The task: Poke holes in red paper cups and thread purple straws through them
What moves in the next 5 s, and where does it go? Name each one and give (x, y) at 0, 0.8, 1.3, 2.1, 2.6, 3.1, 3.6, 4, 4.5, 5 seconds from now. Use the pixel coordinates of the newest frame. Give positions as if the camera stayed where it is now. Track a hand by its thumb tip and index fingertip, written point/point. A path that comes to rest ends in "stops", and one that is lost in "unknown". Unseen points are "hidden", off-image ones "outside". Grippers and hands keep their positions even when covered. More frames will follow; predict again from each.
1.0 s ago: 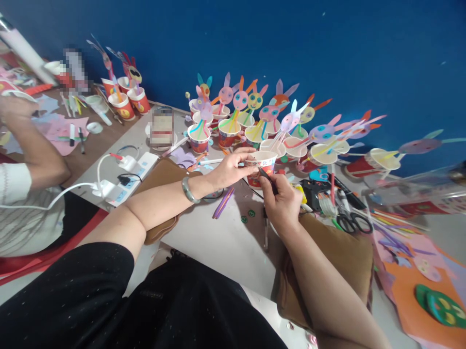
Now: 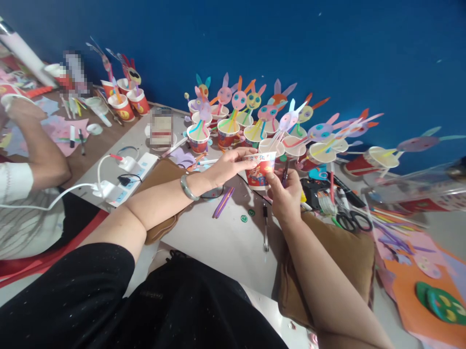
red paper cup: (260, 169) (257, 174) (256, 174) (261, 171) (274, 161) (270, 165) (264, 164) (267, 164) (265, 165) (265, 168)
purple-handled thread snips: (285, 174) (273, 178) (272, 178) (276, 176) (279, 177) (282, 177) (275, 179) (276, 182) (274, 183) (274, 187)
left hand: (259, 162)/(262, 158) (257, 159)/(260, 163) (258, 165)/(257, 167) (256, 152)/(254, 148) (240, 154)/(239, 161) (261, 149)/(248, 158) (269, 171)/(262, 155) (268, 180)/(265, 153) (268, 181)/(266, 156) (265, 184)/(265, 157)
right hand: (267, 171)/(276, 174) (258, 175)/(262, 175) (253, 178)/(255, 173) (258, 175)/(262, 173) (273, 169)/(275, 174) (265, 175)/(268, 172) (257, 179)/(263, 176) (257, 182)/(262, 175) stops

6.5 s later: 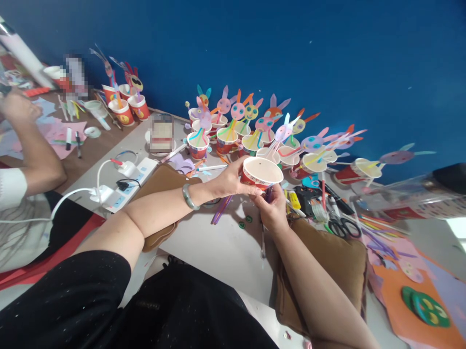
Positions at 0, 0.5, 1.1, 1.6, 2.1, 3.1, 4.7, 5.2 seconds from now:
red paper cup: (261, 175) (260, 175) (260, 176) (260, 176) (261, 175) (263, 174) (269, 177) (256, 186)
left hand: (265, 194)/(261, 167) (265, 195)/(261, 166) (265, 194)/(261, 167) (265, 194)/(260, 167) (265, 195)/(260, 167) (267, 196)/(261, 163) (264, 173)/(270, 185) (261, 177)/(257, 180)

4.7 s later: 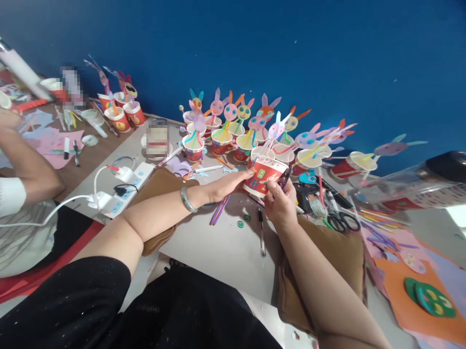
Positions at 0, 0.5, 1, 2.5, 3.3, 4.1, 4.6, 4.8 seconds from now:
red paper cup: (264, 175) (252, 185) (245, 179) (245, 173) (245, 178) stops
purple-handled thread snips: hidden (268, 186) (262, 184) (260, 184) (261, 185) (263, 182) stops
left hand: (259, 171)/(265, 183) (255, 176)/(252, 179) (250, 169)/(249, 172) (248, 172)/(244, 179) (249, 176)/(243, 180) (252, 175)/(248, 179) (251, 173)/(248, 177) (250, 172)/(248, 175)

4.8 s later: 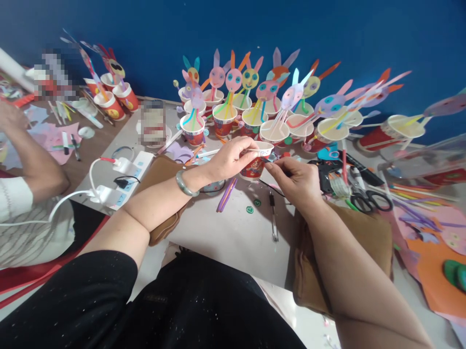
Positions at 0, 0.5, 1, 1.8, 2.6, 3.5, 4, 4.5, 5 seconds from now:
red paper cup: (256, 161) (259, 161) (262, 159) (266, 153) (268, 152) (261, 160) (260, 160) (258, 163) (258, 164)
right hand: (264, 163)/(269, 173) (263, 161)/(269, 175) (263, 162)/(269, 177) (262, 164)/(268, 177) (261, 162)/(266, 178) (270, 164)/(277, 161) (269, 164)/(277, 163) (268, 164)/(277, 172) (269, 164)/(277, 174)

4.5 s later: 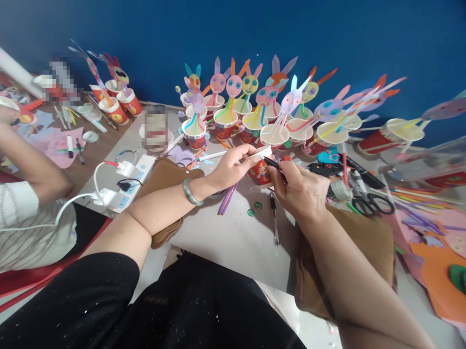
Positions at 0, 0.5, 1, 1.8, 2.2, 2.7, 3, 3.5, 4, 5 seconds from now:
red paper cup: (258, 167) (259, 167) (267, 154) (275, 151) (277, 153) (278, 153) (278, 152) (274, 157) stops
purple-handled thread snips: (276, 168) (272, 164) (282, 157) (272, 165) (270, 166) (269, 164) (268, 164) (282, 172) (279, 175) (291, 175)
left hand: (268, 155)/(259, 161) (267, 155)/(259, 161) (268, 154)/(259, 157) (271, 159)/(260, 158) (272, 161)/(258, 160) (273, 161)/(257, 160) (273, 159)/(257, 159) (272, 165)/(260, 163) (274, 171)/(264, 171) (275, 166)/(264, 169)
right hand: (269, 168)/(277, 176) (269, 168)/(278, 177) (277, 164)/(278, 171) (267, 169)/(272, 171) (265, 170)/(270, 177) (264, 170)/(270, 180) (265, 169)/(270, 180) (267, 169)/(274, 168) stops

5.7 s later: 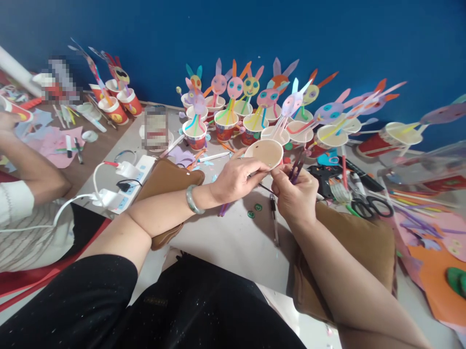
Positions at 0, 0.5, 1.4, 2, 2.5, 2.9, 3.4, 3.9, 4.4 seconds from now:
red paper cup: (264, 157) (261, 153) (262, 158) (261, 160) (259, 164) (258, 167) stops
purple-handled thread snips: (296, 170) (299, 165) (279, 165) stops
left hand: (269, 173)/(268, 177) (265, 155)/(258, 161) (266, 155)/(261, 159) (268, 156)/(259, 159) (268, 156)/(258, 160) (268, 156)/(260, 160) stops

